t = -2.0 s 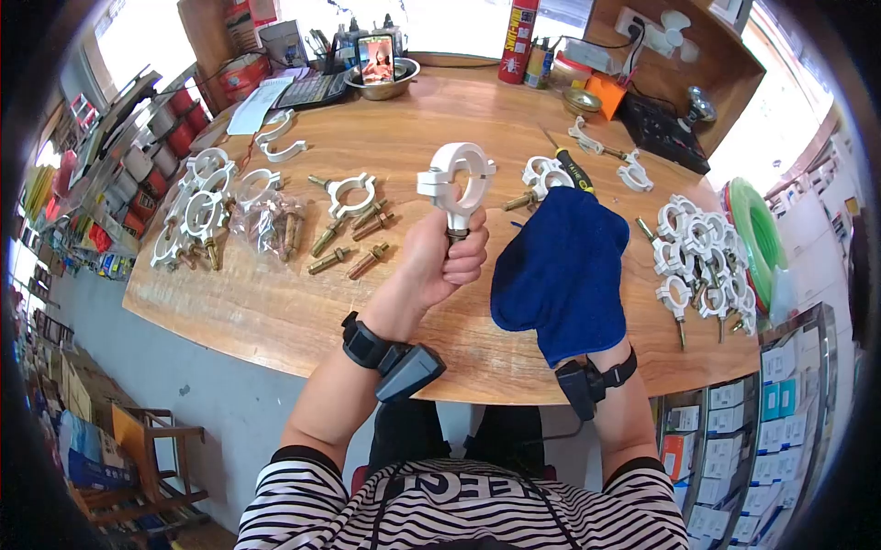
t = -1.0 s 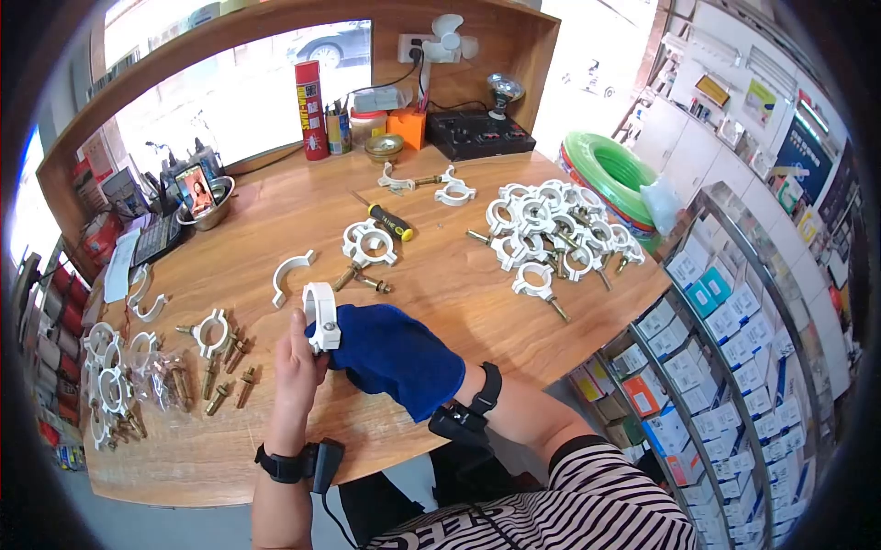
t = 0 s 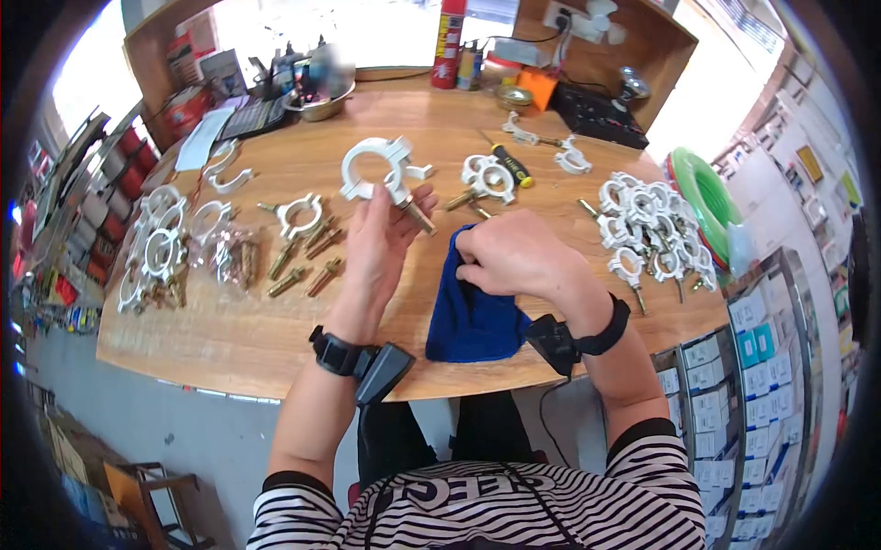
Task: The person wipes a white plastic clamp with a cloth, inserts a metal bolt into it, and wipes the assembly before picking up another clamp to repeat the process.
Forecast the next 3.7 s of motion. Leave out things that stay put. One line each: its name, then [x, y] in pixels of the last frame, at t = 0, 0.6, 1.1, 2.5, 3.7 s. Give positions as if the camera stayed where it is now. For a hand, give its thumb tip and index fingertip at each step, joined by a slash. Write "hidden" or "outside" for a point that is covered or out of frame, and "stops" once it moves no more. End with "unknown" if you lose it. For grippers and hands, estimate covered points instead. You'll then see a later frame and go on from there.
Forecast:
white ring clamp with bolt: [381, 175] [420, 180] [420, 183] [409, 175] [686, 217]
dark blue cloth: [471, 313] [463, 315] [464, 308] [463, 281] [457, 296]
left hand: [376, 185]/[404, 181] [413, 196]/[427, 184] [409, 194]/[419, 191] [410, 198]/[407, 192] [469, 243]/[473, 261]
right hand: [472, 273]/[484, 266] [433, 244]/[452, 240] [457, 267]/[459, 253] [456, 223]/[464, 214] [664, 224]/[670, 232]

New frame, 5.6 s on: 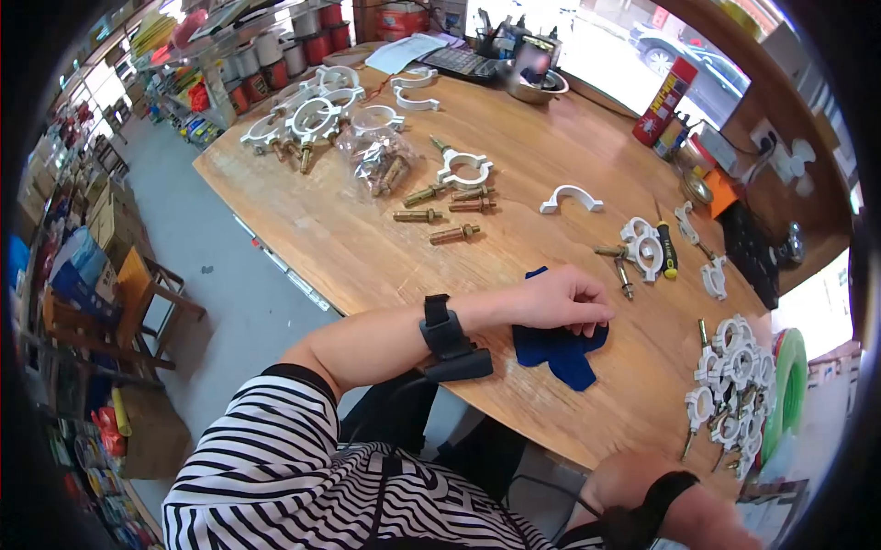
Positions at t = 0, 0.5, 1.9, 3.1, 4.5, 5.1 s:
white curved half clamp: [571, 194] [571, 194] [495, 94] [472, 114] stops
white ring clamp with bolt: [463, 168] [463, 168] [463, 168] [535, 99] [570, 202] [564, 193]
left hand: [609, 313]/[600, 325] [588, 274]/[583, 281] [474, 107]/[460, 114] [536, 133]/[550, 137] [577, 219]/[586, 211] [568, 211]/[580, 198]

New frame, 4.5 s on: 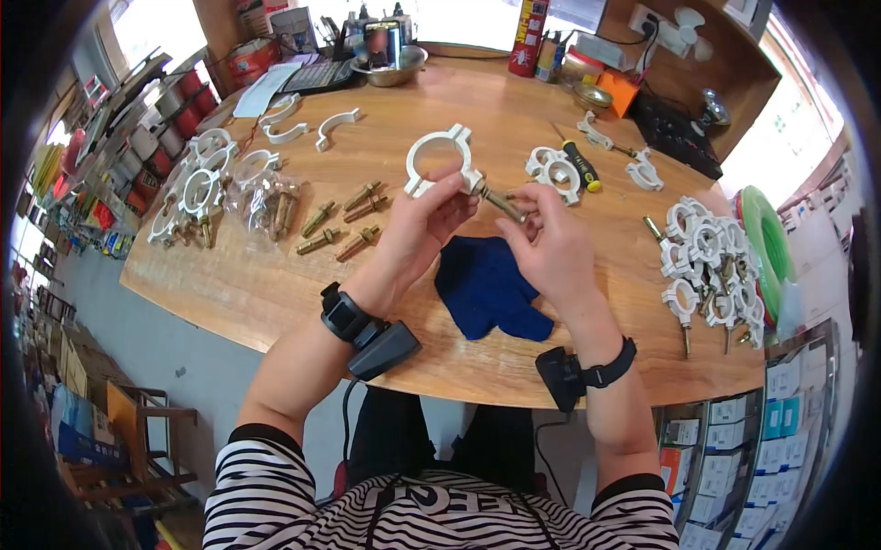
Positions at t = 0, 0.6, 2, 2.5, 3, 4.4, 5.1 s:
dark blue cloth: [487, 287] [487, 287] [487, 287] [487, 287] [487, 287] [494, 278] [488, 260]
white ring clamp with bolt: [443, 164] [433, 159] [438, 162] [439, 161] [458, 162] [439, 154] [420, 157]
left hand: [454, 178]/[465, 166] [442, 175]/[454, 155] [445, 175]/[459, 159] [449, 172]/[460, 161] [460, 179]/[466, 180] [472, 196]/[470, 192] [473, 194]/[454, 187]
right hand: [505, 220]/[521, 198] [509, 205]/[507, 208] [508, 206]/[504, 232] [507, 206]/[494, 249] [515, 202]/[510, 207] [521, 225]/[525, 227] [519, 267]/[540, 261]

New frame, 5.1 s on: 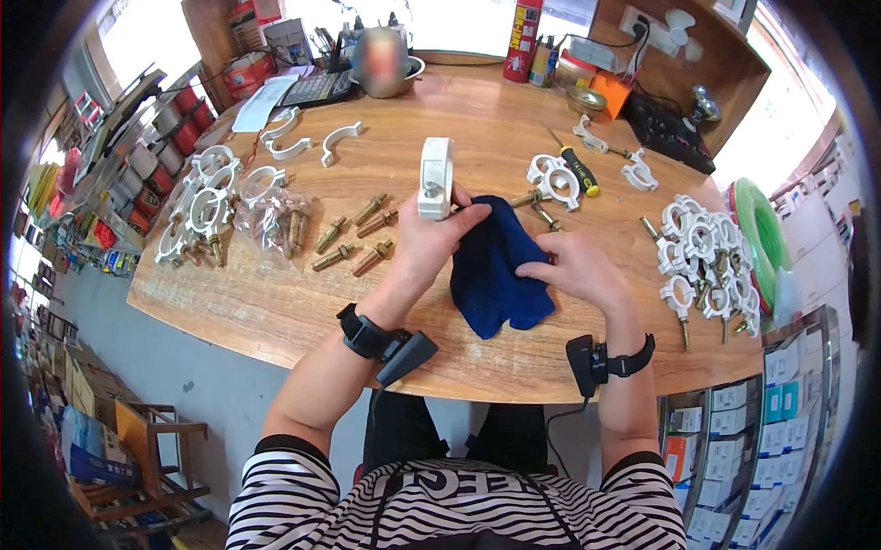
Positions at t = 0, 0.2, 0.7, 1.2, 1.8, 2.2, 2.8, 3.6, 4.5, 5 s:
dark blue cloth: [497, 268] [505, 257] [509, 245] [526, 298] [549, 401] [526, 549] [581, 535] [526, 475] [516, 481] [561, 475]
white ring clamp with bolt: [435, 179] [430, 175] [435, 178] [438, 193] [452, 389] [412, 511] [468, 440] [461, 466] [489, 450] [461, 442]
left hand: [485, 211]/[467, 205] [483, 203]/[465, 200] [476, 194]/[464, 198] [476, 219]/[466, 217] [511, 418]/[501, 400] [488, 539]/[494, 524] [518, 463]/[532, 446] [508, 499]/[525, 433] [484, 481]/[490, 447] [436, 456]/[473, 463]
right hand: [528, 276]/[547, 269] [548, 240]/[550, 235] [557, 216]/[557, 195] [552, 266]/[543, 280] [550, 467]/[560, 367] [612, 513]/[591, 477] [538, 533]/[538, 510] [476, 471]/[493, 446] [476, 481]/[461, 464] [514, 474]/[517, 454]

